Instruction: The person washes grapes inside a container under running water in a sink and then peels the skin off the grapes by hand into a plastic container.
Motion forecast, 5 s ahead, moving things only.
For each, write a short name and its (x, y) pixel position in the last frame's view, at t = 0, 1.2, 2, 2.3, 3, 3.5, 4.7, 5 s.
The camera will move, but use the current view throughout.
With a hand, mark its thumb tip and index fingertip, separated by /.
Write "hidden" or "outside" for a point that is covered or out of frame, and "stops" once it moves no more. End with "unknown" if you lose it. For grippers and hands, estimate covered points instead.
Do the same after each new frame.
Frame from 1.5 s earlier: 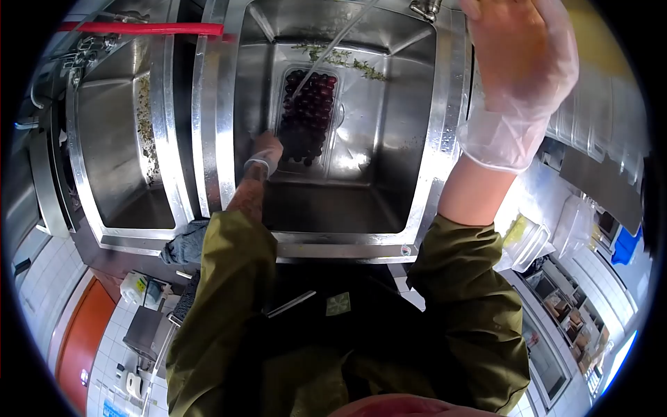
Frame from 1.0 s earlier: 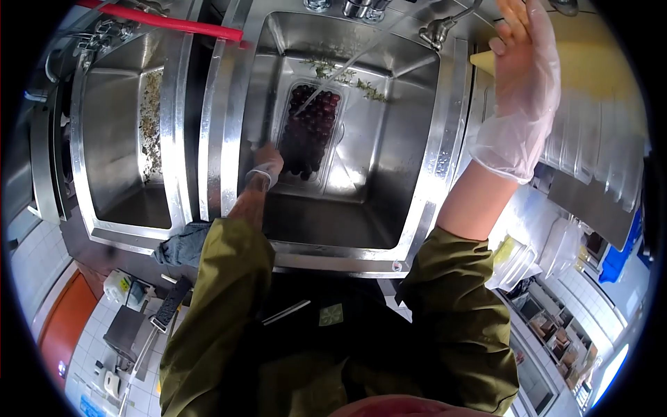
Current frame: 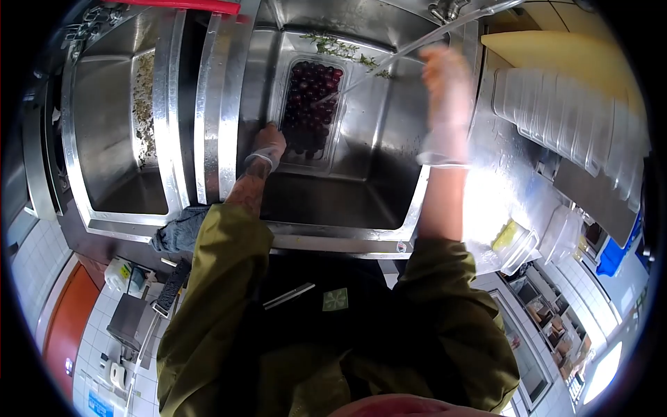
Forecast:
left hand: (277, 130)/(273, 131) (282, 142)/(279, 134) (282, 149)/(278, 148) (287, 148)/(280, 148) (286, 149)/(279, 150) (293, 143)/(284, 142) (295, 146)/(285, 140) (297, 148)/(287, 145)
right hand: (438, 60)/(434, 51) (343, 134)/(347, 130) (344, 127)/(352, 131) (300, 166)/(292, 154) (308, 180)/(303, 174) (321, 145)/(317, 142) (315, 134)/(308, 110) (321, 178)/(319, 173)

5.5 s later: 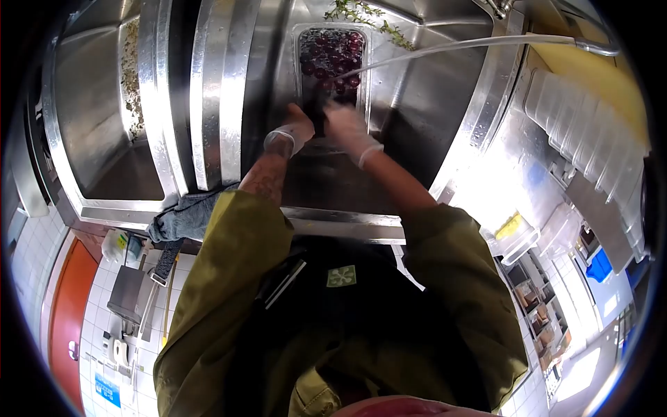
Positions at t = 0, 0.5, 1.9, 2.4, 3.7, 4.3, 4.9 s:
left hand: (303, 119)/(292, 110) (299, 111)/(292, 114) (301, 115)/(289, 107) (299, 115)/(287, 115) (285, 111)/(277, 112) (295, 117)/(282, 104) (293, 113)/(284, 104)
right hand: (330, 122)/(327, 113) (331, 132)/(328, 115) (335, 79)/(320, 56) (328, 143)/(323, 134) (360, 111)/(366, 109) stops

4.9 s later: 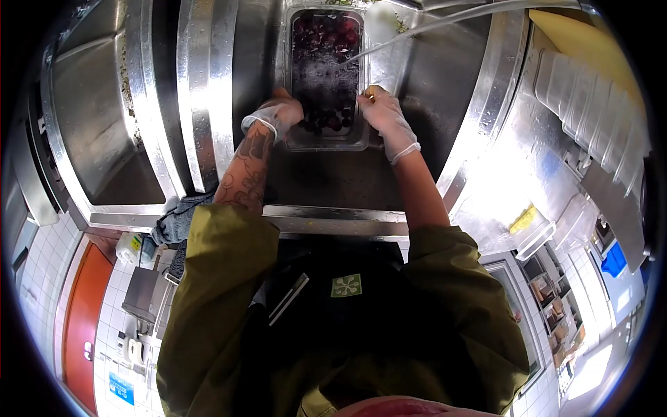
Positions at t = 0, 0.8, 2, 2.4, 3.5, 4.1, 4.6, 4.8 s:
left hand: (289, 109)/(280, 100) (288, 104)/(282, 99) (308, 112)/(302, 107) unknown
right hand: (360, 97)/(369, 97) (354, 100)/(361, 97) outside outside outside outside outside outside

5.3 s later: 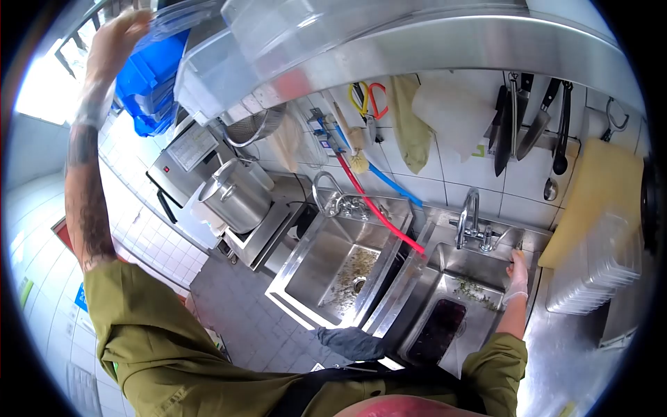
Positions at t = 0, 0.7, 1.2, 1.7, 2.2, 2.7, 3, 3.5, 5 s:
clear rectangular container of red grapes: (438, 330) (438, 330) (438, 330) (438, 330) (438, 328) (419, 302) (420, 299) (432, 290) (425, 291)
clear plastic lid: (182, 18) (237, 267) (442, 321) (439, 327) (439, 327) (422, 312) (425, 314) (442, 309) (428, 305)
left hand: (143, 26)/(148, 12) (185, 322)/(191, 317) (430, 357)/(436, 346) (422, 333)/(415, 333) (425, 312)/(421, 315) (431, 298)/(422, 295) (436, 312)/(429, 305) (439, 316)/(433, 309) (432, 310)/(426, 305)
right hand: (515, 251)/(514, 254) (511, 261)/(511, 257) (460, 329)/(460, 328) (451, 338)/(456, 344) (456, 332)/(454, 339) (415, 325)/(402, 327) (402, 323)/(383, 320) (410, 307)/(391, 299) (403, 305)/(384, 298)

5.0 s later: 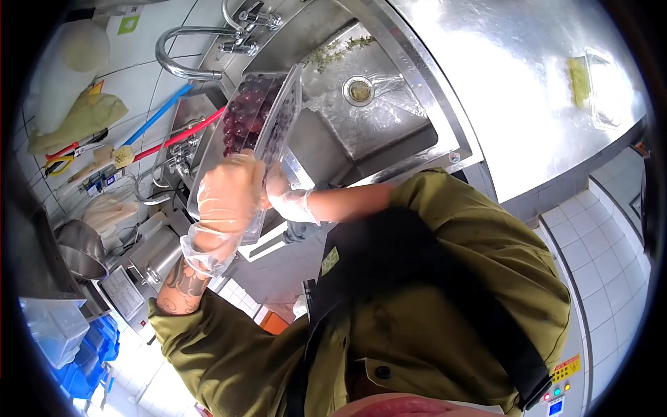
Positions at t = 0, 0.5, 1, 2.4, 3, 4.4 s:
clear rectangular container of red grapes: (248, 146) (255, 132) (280, 126) (561, 99) stops
clear plastic lid: (276, 141) (292, 120) (302, 124) (559, 98) (578, 134) (574, 160)
small clear tub of peeled grapes: (592, 87) (592, 87) (592, 87) (592, 87) (597, 72) (606, 70)
left hand: (257, 164)/(245, 171) (278, 170)/(266, 172) (300, 145)/(293, 145) (545, 130)/(534, 136) (534, 165)/(532, 157) (577, 135)/(567, 118)
right hand: (275, 159)/(258, 177) (279, 157)/(263, 178) (295, 146)/(288, 166) (599, 130)/(584, 147) (616, 110)/(606, 104) (585, 116)/(588, 100)

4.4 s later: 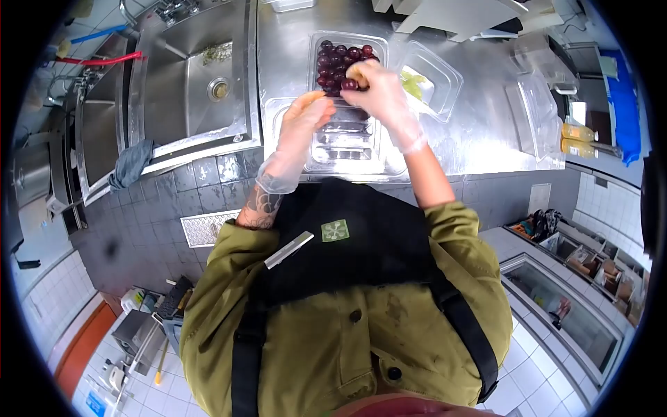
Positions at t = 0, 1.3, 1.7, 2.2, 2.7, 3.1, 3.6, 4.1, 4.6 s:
single red grape: (349, 84) (354, 125) (351, 130) (355, 122) (356, 121) (346, 115) (358, 120) (372, 138) (366, 139)
left hand: (323, 100)/(325, 93) (345, 125)/(355, 116) (342, 126)/(352, 120) (356, 127)/(357, 114) (347, 114)/(353, 107) (336, 112)/(348, 107) (355, 121)/(357, 115) (372, 148)/(369, 134) (364, 147)/(366, 132)
right hand: (348, 93)/(352, 77) (382, 121)/(381, 114) (355, 146)/(364, 124) (358, 131)/(361, 117) (367, 127)/(363, 118) (369, 134)/(374, 114) (362, 126)/(360, 112) (379, 143)/(373, 134) (373, 131)/(369, 127)

